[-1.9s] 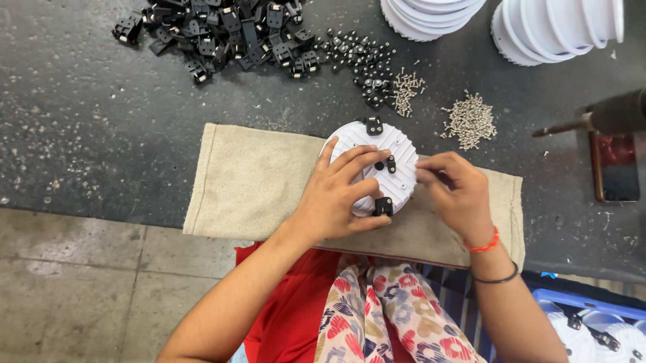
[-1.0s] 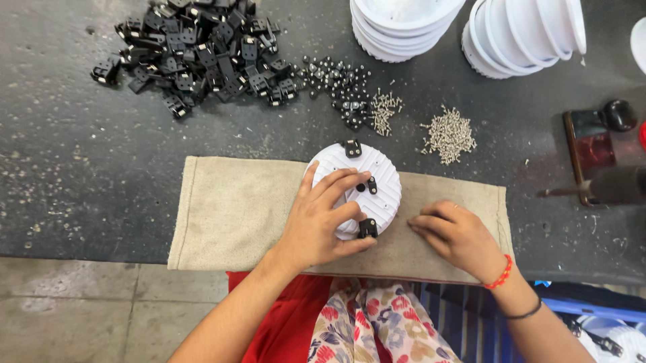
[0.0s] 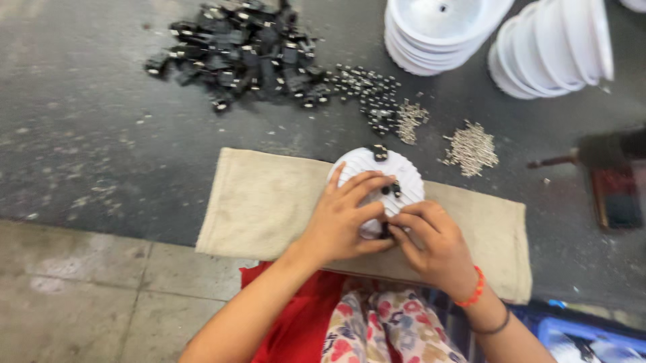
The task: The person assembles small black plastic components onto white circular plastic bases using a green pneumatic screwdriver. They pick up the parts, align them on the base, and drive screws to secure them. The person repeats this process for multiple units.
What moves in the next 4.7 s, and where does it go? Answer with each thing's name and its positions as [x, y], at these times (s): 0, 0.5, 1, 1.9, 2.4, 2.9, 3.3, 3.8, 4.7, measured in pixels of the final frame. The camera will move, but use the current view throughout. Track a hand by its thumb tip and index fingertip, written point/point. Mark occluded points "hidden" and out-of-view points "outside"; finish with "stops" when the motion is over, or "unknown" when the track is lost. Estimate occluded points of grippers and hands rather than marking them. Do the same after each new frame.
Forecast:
green pneumatic screwdriver: [618, 149] [618, 149] [618, 149] [546, 225] [545, 233] [540, 241] [533, 231] [534, 222] [531, 192]
left hand: [389, 241]/[377, 218] [398, 231]/[383, 211] [388, 240]/[373, 220] [395, 241]/[380, 220] [397, 242]/[379, 220] [397, 244]/[380, 222] [396, 243]/[380, 221] [397, 240]/[380, 218] [406, 237]/[381, 187]
right hand: [396, 231]/[397, 220] [402, 220]/[401, 210] [435, 263]/[438, 248] [516, 202]/[563, 189] [517, 208]/[567, 202] [505, 217]/[556, 211] [469, 215]/[551, 187] [504, 197]/[556, 184] [473, 181]/[523, 158]

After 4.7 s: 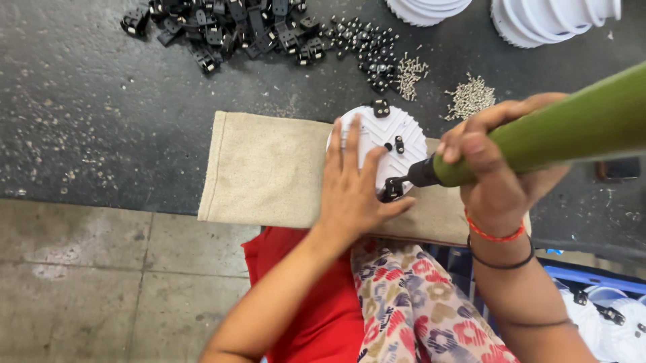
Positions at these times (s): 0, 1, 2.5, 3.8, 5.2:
white round plastic base with black clips: [378, 153] [502, 231] hidden hidden hidden
white round plastic base: hidden outside outside [385, 184] [385, 184]
green pneumatic screwdriver: [540, 136] outside outside [556, 129] [561, 103]
left hand: [408, 198]/[382, 148] [426, 306]/[423, 243] outside [322, 112]/[318, 102] [340, 57]/[332, 54]
right hand: [479, 131]/[532, 103] [526, 251]/[528, 227] outside [488, 122]/[517, 114] [444, 121]/[478, 106]

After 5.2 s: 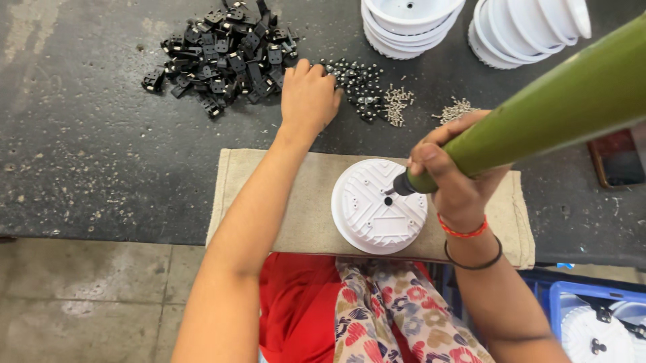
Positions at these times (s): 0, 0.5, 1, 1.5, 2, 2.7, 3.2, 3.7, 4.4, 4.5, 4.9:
white round plastic base: [380, 206] [380, 206] [380, 206] [385, 207] [385, 206] [383, 206] [385, 205] [386, 203] [367, 190] [367, 190] [355, 189]
green pneumatic screwdriver: [530, 121] [535, 123] [551, 133] [560, 140] [542, 138] [547, 132] [537, 137] [542, 88] [587, 118] [595, 123] [613, 135]
small black oval plastic clamp: hidden hidden [370, 173] [390, 191] [390, 191] [391, 190] [391, 190] [391, 189] [382, 179] [382, 178] [375, 181]
left hand: [336, 91]/[329, 89] [324, 112]/[328, 110] [377, 175]/[377, 168] [376, 202]/[387, 193] [378, 200]/[381, 197] [367, 186]/[373, 169] [368, 188]/[374, 168] [406, 216]/[369, 167] [402, 218]/[374, 158] [391, 219]/[377, 162] [307, 109]/[307, 94]
right hand: [429, 144]/[459, 128] [437, 138]/[465, 126] [481, 137]/[511, 122] [485, 140]/[513, 130] [453, 144]/[485, 131] [471, 137]/[500, 121] [453, 144]/[480, 130] [448, 129]/[474, 109] [614, 204]/[541, 175] [544, 179]/[489, 173] [415, 179]/[413, 176]

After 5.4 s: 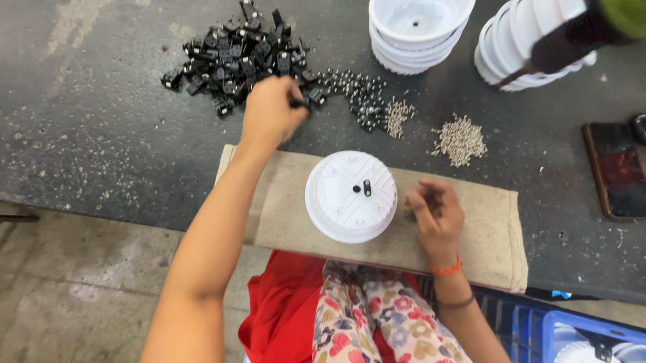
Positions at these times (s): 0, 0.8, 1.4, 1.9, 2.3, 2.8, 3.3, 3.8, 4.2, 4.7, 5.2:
white round plastic base: [351, 196] [351, 196] [351, 196] [354, 197] [355, 198] [359, 194] [354, 196] [362, 194] stops
black plastic spring clip: [296, 99] [369, 306] [371, 240] [360, 236] [363, 238] [365, 228] [358, 230] [369, 228] stops
left hand: [308, 115]/[299, 98] [359, 311]/[359, 311] [372, 250]/[356, 233] [366, 244]/[358, 189] [368, 244]/[359, 192] [366, 235]/[363, 185] [359, 239]/[356, 188] [372, 236]/[367, 186] stops
right hand: [412, 196]/[419, 185] [355, 325]/[362, 304] [364, 261]/[369, 257] [357, 263]/[368, 262] [354, 271]/[371, 267] [450, 171]/[449, 163] [430, 168]/[433, 165] [433, 179]/[434, 172] [385, 230]/[379, 219] [391, 231]/[379, 217] [394, 242]/[380, 220]

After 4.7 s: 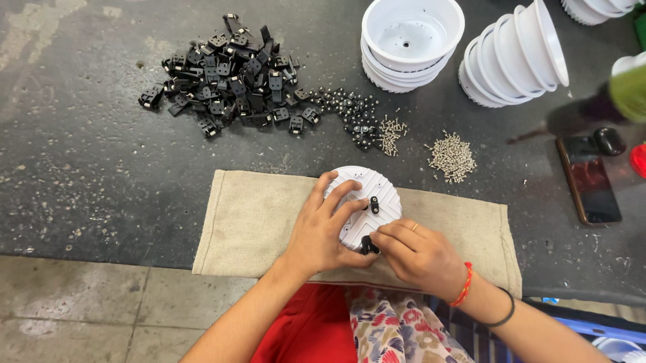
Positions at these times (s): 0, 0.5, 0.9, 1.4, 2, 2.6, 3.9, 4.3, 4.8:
green pneumatic screwdriver: [618, 101] [618, 101] [618, 101] [618, 101] [618, 101] [618, 101] [618, 101] [608, 130] [596, 167]
right hand: [388, 248]/[376, 235] [391, 259]/[377, 238] [394, 260]/[378, 236] [462, 184]/[458, 175] [438, 178]/[434, 172] [445, 176]/[439, 170] [382, 242]/[377, 233] [392, 248]/[378, 236] [404, 249]/[389, 234]

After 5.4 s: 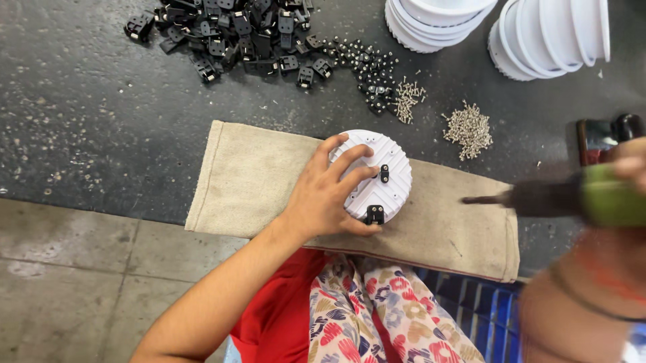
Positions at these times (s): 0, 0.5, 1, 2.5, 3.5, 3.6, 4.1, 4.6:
white round plastic base: [366, 176] [371, 176] [374, 175] [374, 175] [349, 160] [347, 162] [358, 172] [362, 177]
green pneumatic screwdriver: [601, 196] [527, 210] [514, 216] [501, 210] outside outside outside outside
small black oval plastic clamp: [385, 173] [385, 173] [385, 173] [385, 173] [373, 158] [372, 158] [384, 166] [390, 173]
black plastic spring clip: [374, 215] [380, 215] [383, 217] [385, 215] [335, 191] [337, 193] [351, 199] [362, 207]
left hand: [374, 223]/[374, 172] [381, 224]/[380, 170] [383, 228]/[383, 170] [386, 225]/[384, 168] [339, 201]/[325, 196] [341, 204]/[324, 203] [359, 216]/[353, 226] [361, 219]/[357, 243]
right hand: [628, 184]/[635, 174] [512, 194]/[546, 180] [486, 198]/[526, 188] [472, 188]/[515, 171] outside outside outside [643, 170]/outside

